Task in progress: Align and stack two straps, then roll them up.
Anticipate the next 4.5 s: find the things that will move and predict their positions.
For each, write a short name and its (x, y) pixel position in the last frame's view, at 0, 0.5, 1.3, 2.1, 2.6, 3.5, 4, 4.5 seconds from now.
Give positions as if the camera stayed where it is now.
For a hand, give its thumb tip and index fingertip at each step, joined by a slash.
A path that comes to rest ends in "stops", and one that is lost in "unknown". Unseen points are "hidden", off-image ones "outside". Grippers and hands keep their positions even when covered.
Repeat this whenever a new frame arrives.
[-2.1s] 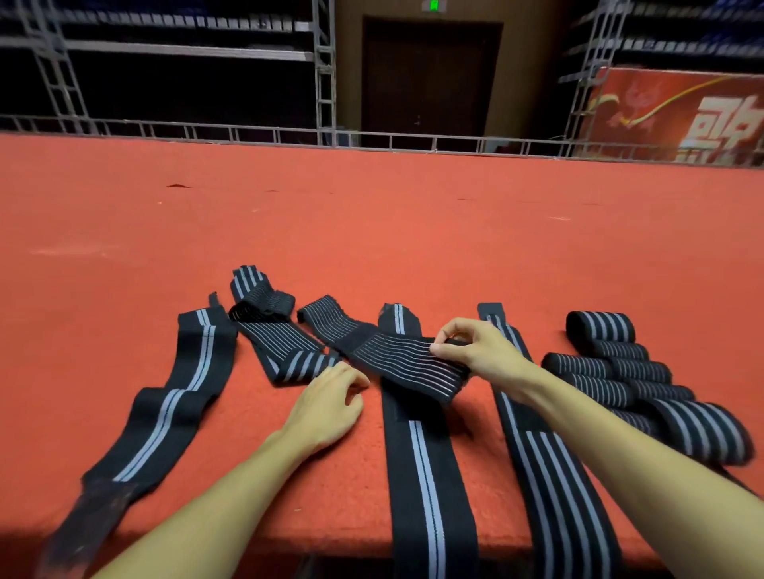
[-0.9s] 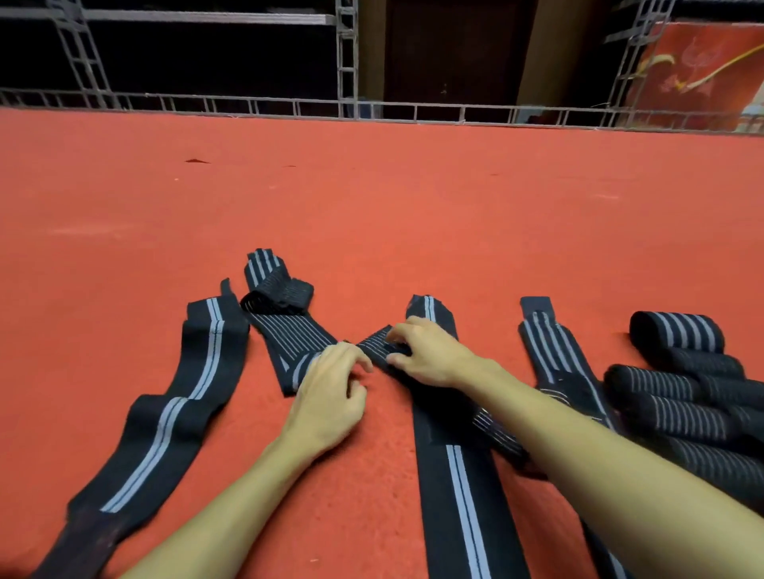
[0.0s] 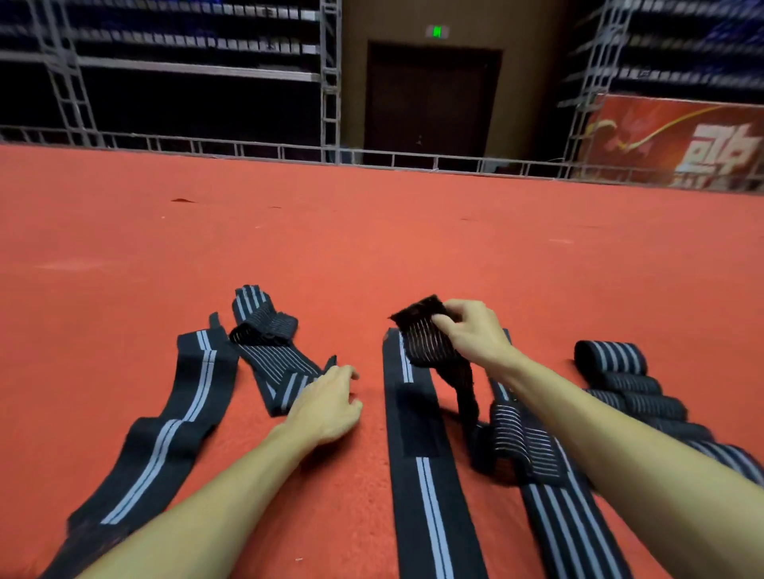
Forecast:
black strap with thin white pinstripes: (463, 388) (523, 355) (464, 493) (470, 493) stops
black strap with thin white pinstripes: (271, 353) (271, 353) (271, 353) (271, 353) (271, 353) (271, 353) (366, 434) (353, 413)
black wrist wrap with four grey stripes: (289, 392) (289, 392) (289, 392) (302, 390) (310, 390) (247, 365) (247, 367) (246, 386)
left hand: (356, 396)/(357, 375) (502, 383)/(510, 371) (442, 446)/(423, 447) (290, 386)/(281, 369) (296, 399)/(287, 371) (269, 399)/(242, 416) (271, 399)/(285, 397) (273, 375)/(281, 376)
right hand: (435, 316)/(431, 323) (518, 243)/(519, 242) (470, 362)/(481, 356) (372, 361)/(369, 359) (294, 364)/(313, 364) (384, 401)/(392, 404) (317, 369)/(318, 374) (358, 349)/(347, 321)

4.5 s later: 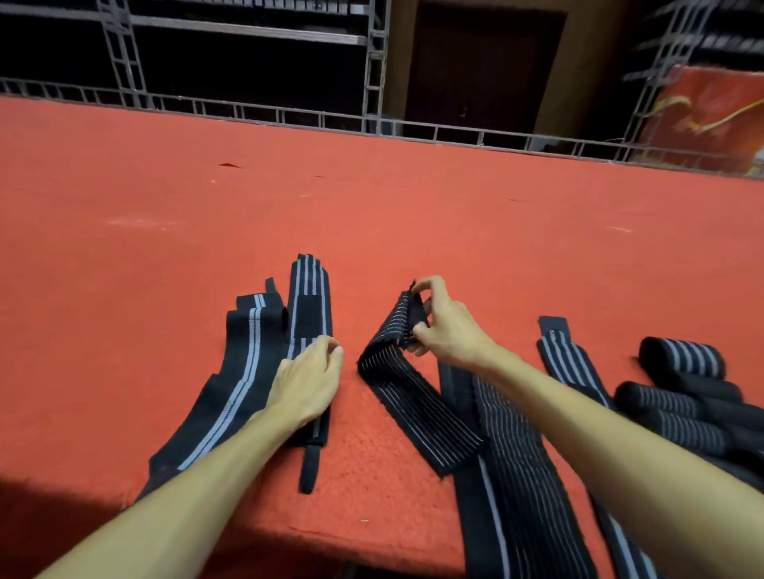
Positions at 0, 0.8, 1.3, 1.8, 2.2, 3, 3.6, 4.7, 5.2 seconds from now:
black strap with thin white pinstripes: (529, 466) (529, 466) (529, 466) (529, 466) (516, 463) (665, 523) (467, 517) (437, 405) (456, 424)
black strap with thin white pinstripes: (408, 388) (473, 338) (446, 455) (426, 456) (409, 477) (409, 477) (409, 477) (424, 429) (433, 431)
left hand: (337, 344)/(341, 346) (478, 358)/(479, 358) (442, 412)/(450, 417) (430, 397)/(427, 372) (464, 391)/(480, 391) (575, 421)/(581, 412) (454, 452)/(457, 442) (419, 336)/(421, 334) (443, 329)/(448, 324)
right hand: (424, 325)/(413, 297) (570, 221)/(551, 195) (467, 295)/(472, 291) (450, 336)/(455, 336) (505, 359)/(497, 352) (585, 283)/(593, 283) (482, 361)/(481, 361) (447, 343)/(448, 342) (460, 332)/(465, 325)

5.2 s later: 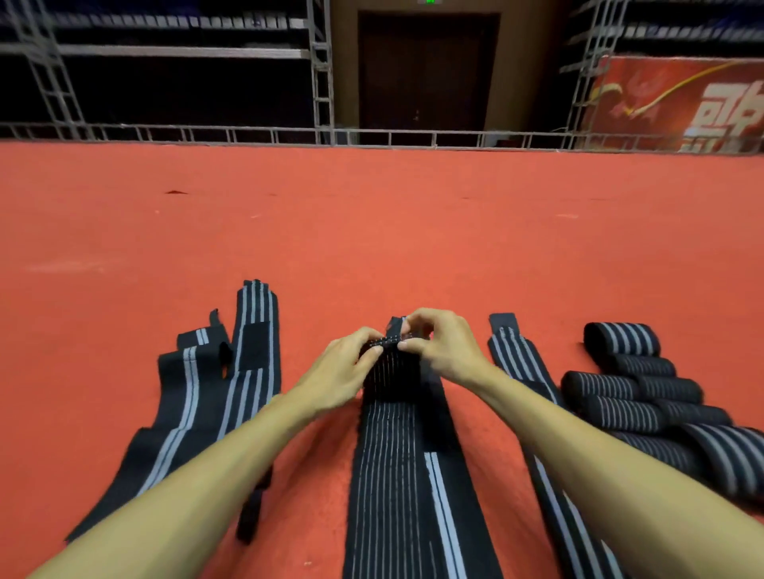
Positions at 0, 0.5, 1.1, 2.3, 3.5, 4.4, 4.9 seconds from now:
black strap with thin white pinstripes: (389, 448) outside (463, 442) (460, 451) (463, 443) (460, 436) (463, 432)
black strap with thin white pinstripes: (389, 448) (425, 496) (430, 443) (436, 460) (441, 447) (440, 441) (445, 437)
left hand: (381, 346)/(387, 340) (439, 304)/(464, 314) (436, 324)/(441, 323) (434, 363)/(443, 354) (441, 363)/(440, 343) (435, 366)/(439, 347) (446, 384)/(448, 343)
right hand: (399, 345)/(402, 339) (488, 292)/(474, 297) (458, 302)/(448, 336) (451, 364)/(450, 356) (451, 354)/(444, 340) (449, 366)/(446, 346) (456, 349)/(447, 361)

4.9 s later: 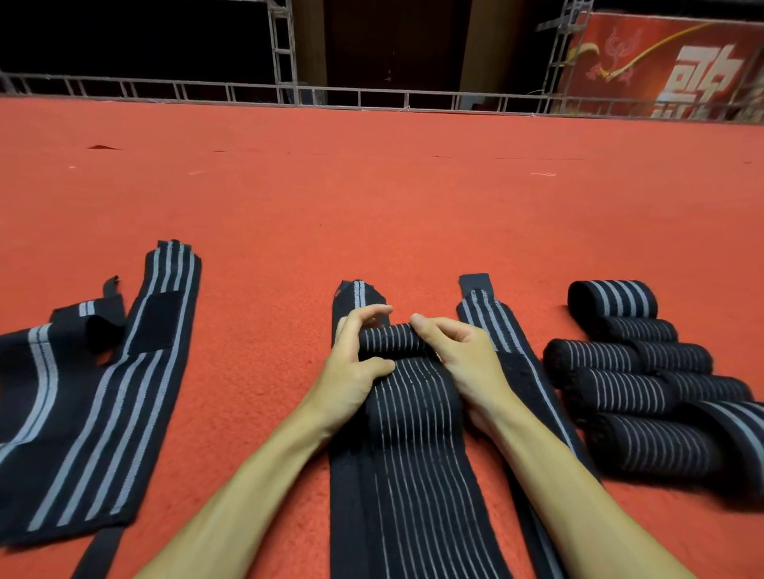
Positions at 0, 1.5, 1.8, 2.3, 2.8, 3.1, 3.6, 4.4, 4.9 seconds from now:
black strap with thin white pinstripes: (420, 424) (410, 407) (411, 407) (411, 388) (404, 376) (408, 371) (402, 361) (399, 335) (396, 336)
black strap with thin white pinstripes: (403, 424) (401, 407) (403, 407) (405, 388) (404, 376) (408, 371) (402, 361) (399, 335) (396, 336)
left hand: (398, 362)/(401, 309) (388, 356)/(385, 302) (403, 359)/(406, 296) (394, 332)/(395, 322) (393, 357)/(400, 326) (391, 330)/(383, 304) (399, 348)/(393, 320) (393, 342)/(383, 308) (386, 341)/(381, 312)
right hand: (411, 316)/(401, 333) (414, 303)/(393, 319) (416, 304)/(401, 331) (427, 345)/(411, 325) (418, 302)/(400, 334) (416, 318)/(406, 320) (414, 302)/(409, 322) (404, 337)/(419, 298) (409, 321)/(410, 310)

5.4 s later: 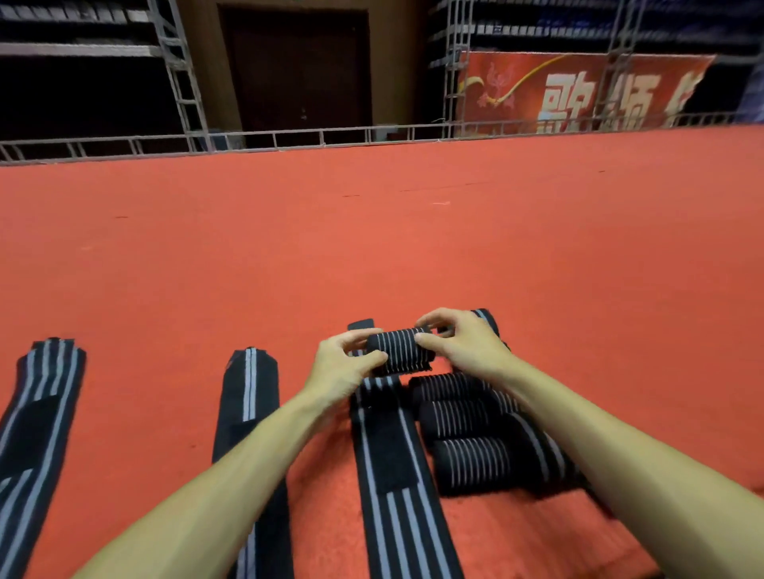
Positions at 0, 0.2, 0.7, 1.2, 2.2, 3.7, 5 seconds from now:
black strap with thin white pinstripes: (399, 351) (421, 354) (429, 360) stops
black strap with thin white pinstripes: (399, 351) (421, 354) (429, 360) stops
black wrist wrap with four grey stripes: (30, 442) (30, 442) (30, 442) (30, 442) (7, 500) (246, 492) (351, 442)
left hand: (383, 357)/(384, 334) (406, 360)/(407, 344) (409, 364)/(402, 335) (210, 438)/(233, 416) outside (50, 452)/(58, 449) (259, 402)/(295, 401)
right hand: (415, 334)/(414, 326) (462, 330)/(456, 325) (449, 344)/(442, 337) (310, 407)/(303, 398) (26, 535)/(31, 542) (103, 407)/(130, 393) (278, 199)/(284, 194)

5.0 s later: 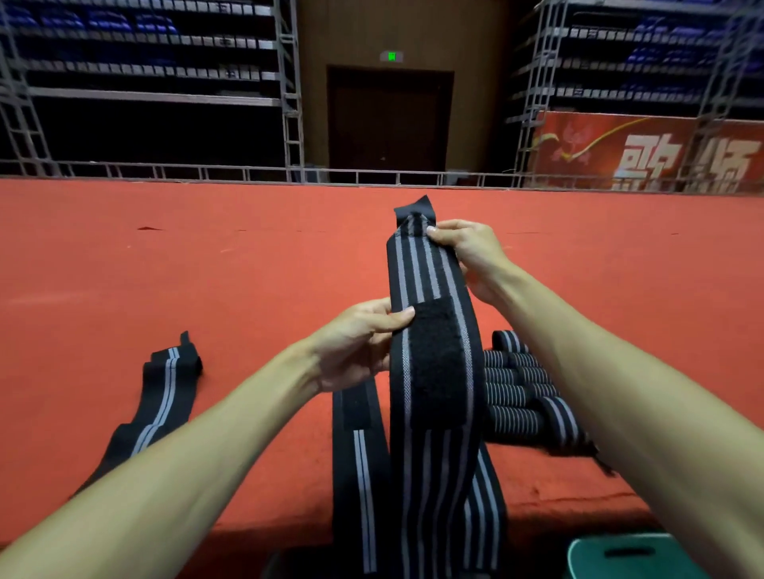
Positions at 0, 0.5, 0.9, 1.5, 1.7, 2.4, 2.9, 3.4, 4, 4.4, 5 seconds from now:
black wrist wrap with four grey stripes: (436, 376) (410, 427) (409, 451) (395, 487) (395, 487) (395, 487) (395, 487) (395, 487) (388, 462) (391, 408) (403, 380)
black wrist wrap with four grey stripes: (482, 501) (482, 501) (482, 501) (446, 378) (447, 363) (446, 328) (412, 378) (407, 371) (409, 357) (398, 293) (378, 321)
left hand: (420, 316)/(433, 320) (396, 372)/(391, 365) (394, 380)/(388, 356) (417, 370)/(418, 366) (419, 367)/(416, 365) (425, 324)/(440, 328) (391, 359)/(384, 355) (382, 345)/(386, 347) (386, 334)/(386, 336) (389, 278)/(402, 276) (387, 242)/(412, 237)
right hand: (423, 233)/(424, 232) (413, 310)/(413, 303) (405, 344)/(412, 342) (435, 351)/(449, 347) (448, 333)/(445, 328) (440, 288)/(435, 287) (415, 352)/(420, 352) (408, 350)/(410, 351) (407, 340)/(411, 341) (409, 287)/(415, 276) (412, 215)/(410, 218)

